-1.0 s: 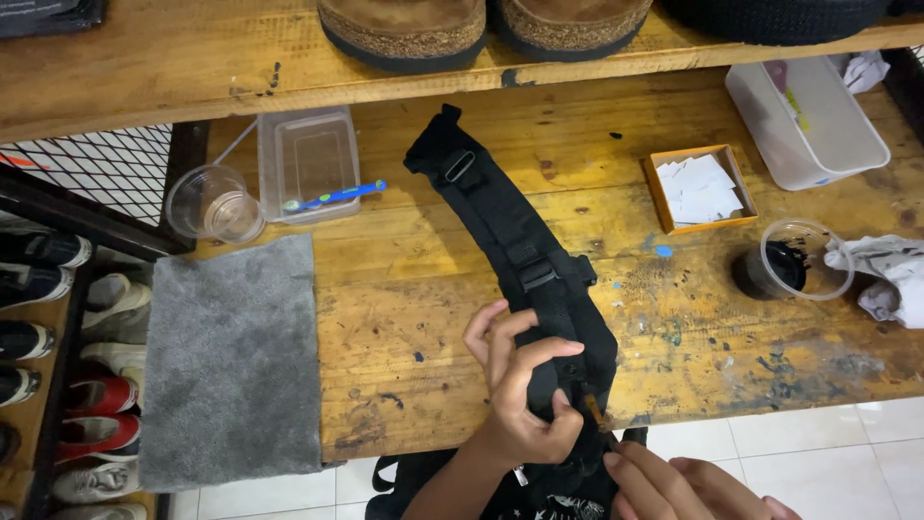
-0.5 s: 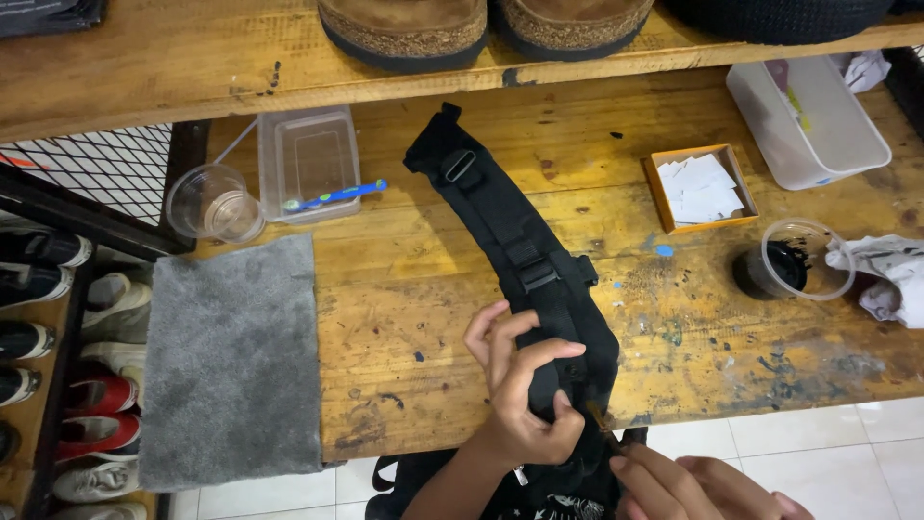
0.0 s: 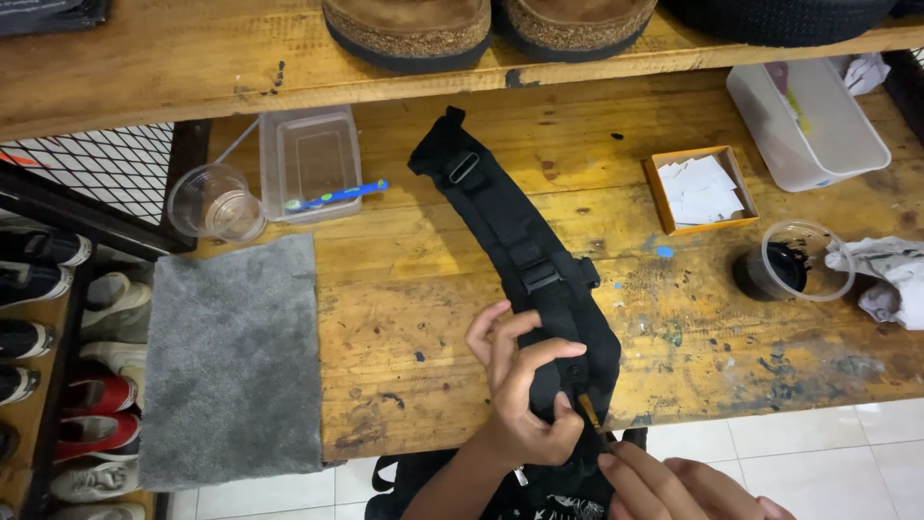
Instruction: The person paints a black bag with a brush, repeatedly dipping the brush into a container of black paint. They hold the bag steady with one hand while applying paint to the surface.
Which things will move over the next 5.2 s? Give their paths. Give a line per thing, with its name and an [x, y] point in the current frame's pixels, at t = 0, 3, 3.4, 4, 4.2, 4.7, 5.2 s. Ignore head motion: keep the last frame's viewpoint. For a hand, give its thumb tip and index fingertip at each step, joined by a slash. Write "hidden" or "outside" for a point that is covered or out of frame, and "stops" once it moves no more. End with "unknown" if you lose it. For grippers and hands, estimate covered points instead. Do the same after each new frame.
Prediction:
thin black paintbrush: [603, 439] [618, 455] [892, 331] [845, 296] [843, 294] [891, 455] [604, 458]
left hand: [556, 406]/[578, 353] [559, 397]/[570, 349] [561, 381]/[560, 343] [556, 387]/[558, 343] stops
right hand: [634, 504]/[614, 454] outside/[685, 476] [887, 311]/[844, 294] [836, 279]/[803, 277] [836, 275]/[801, 275] [916, 457]/outside outside/[626, 518]

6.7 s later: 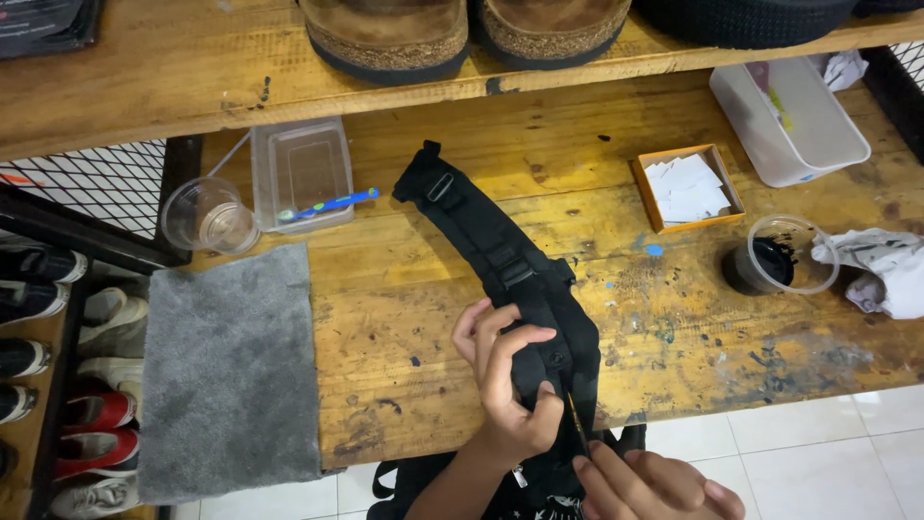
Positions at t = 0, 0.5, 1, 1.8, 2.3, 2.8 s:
thin black paintbrush: [585, 445] [589, 457] outside [844, 275] [877, 301] [605, 466]
right hand: outside/[589, 454] [715, 486]/[654, 503] [923, 321]/[870, 303] [832, 257]/[793, 258] [860, 282]/[829, 267] [637, 503]/[611, 484]

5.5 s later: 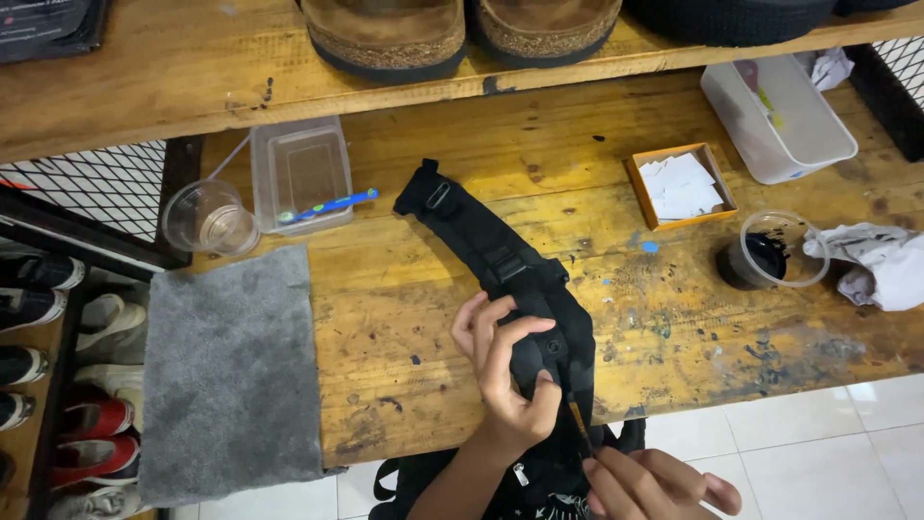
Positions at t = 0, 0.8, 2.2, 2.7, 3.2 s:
black bag with padded strap: [552, 313] [562, 322] [551, 330] [541, 335] [514, 352]
thin black paintbrush: [589, 446] [900, 442] [833, 270] outside [640, 496]
left hand: [541, 379]/[551, 332] [544, 380]/[552, 337] [520, 344]/[522, 321] [509, 346]/[509, 326] [479, 356]/[470, 340]
right hand: [730, 500]/[696, 489] [877, 388]/[820, 375] [823, 254]/[795, 261] [919, 332]/[866, 312] [688, 500]/[651, 507]

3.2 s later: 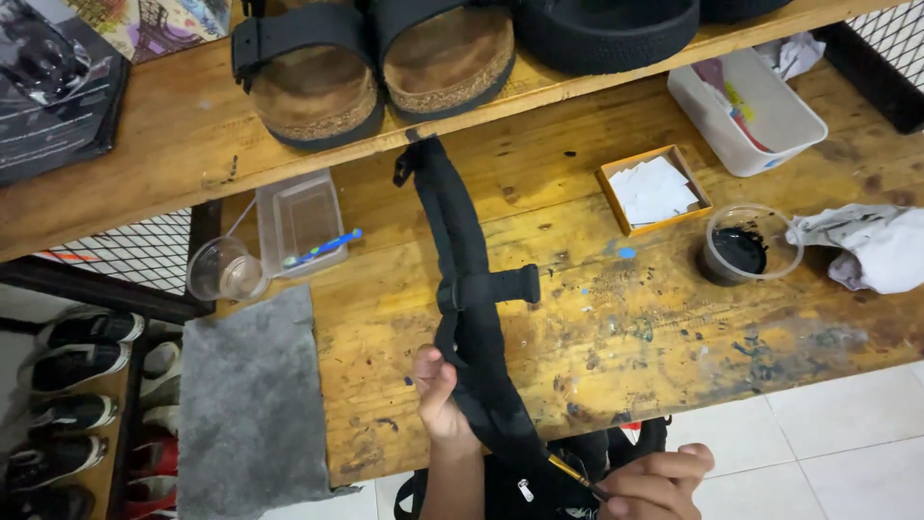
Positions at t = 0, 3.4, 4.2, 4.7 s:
thin black paintbrush: [595, 491] [863, 430] [793, 264] [849, 311]
right hand: [637, 493]/[609, 503] [816, 362]/[781, 365] [775, 249]/[752, 254] [828, 288]/[799, 275]

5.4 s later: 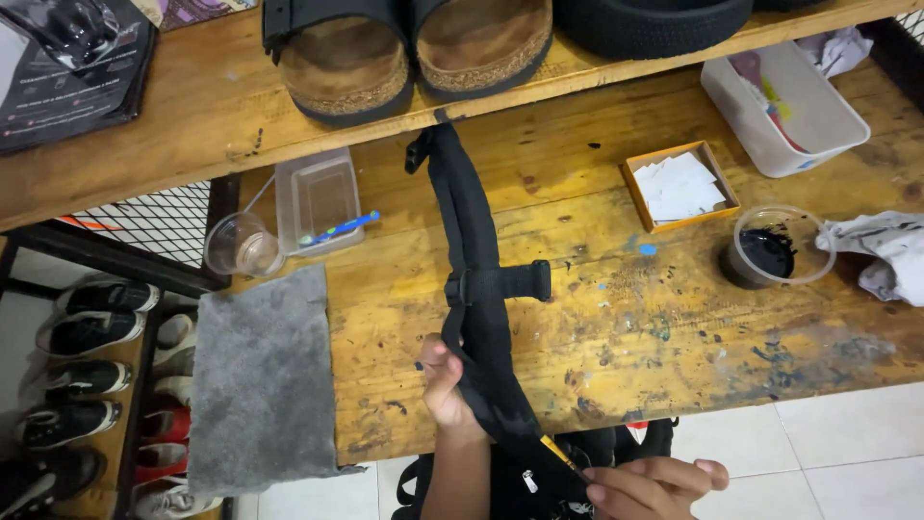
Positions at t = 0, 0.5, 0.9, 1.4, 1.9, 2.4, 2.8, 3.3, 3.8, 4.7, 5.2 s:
thin black paintbrush: [579, 472] [585, 470] [582, 469] [583, 460] [590, 465] [588, 470] [581, 472] [590, 468] outside [830, 266] outside
right hand: [633, 486]/[595, 488] [630, 476]/[600, 485] [656, 471]/[699, 463] [641, 476]/[592, 470] [655, 484]/[598, 480] [648, 490]/[596, 486] [641, 489]/[591, 486] [655, 505]/[614, 472] [893, 351]/[841, 339] [818, 253]/[792, 256] [898, 315]/[850, 297]

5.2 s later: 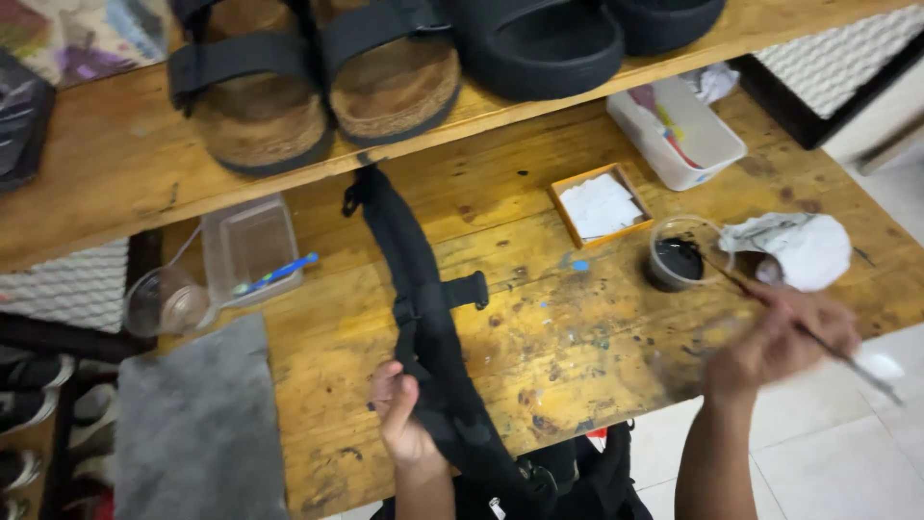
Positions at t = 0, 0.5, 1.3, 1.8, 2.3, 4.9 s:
thin black paintbrush: [806, 329] [546, 488] [546, 472] stops
right hand: [780, 302]/[745, 290] [607, 515]/[559, 499] [633, 496]/[639, 465] [674, 461]/[667, 468] [669, 463]/[663, 464] [595, 499]/[575, 458]

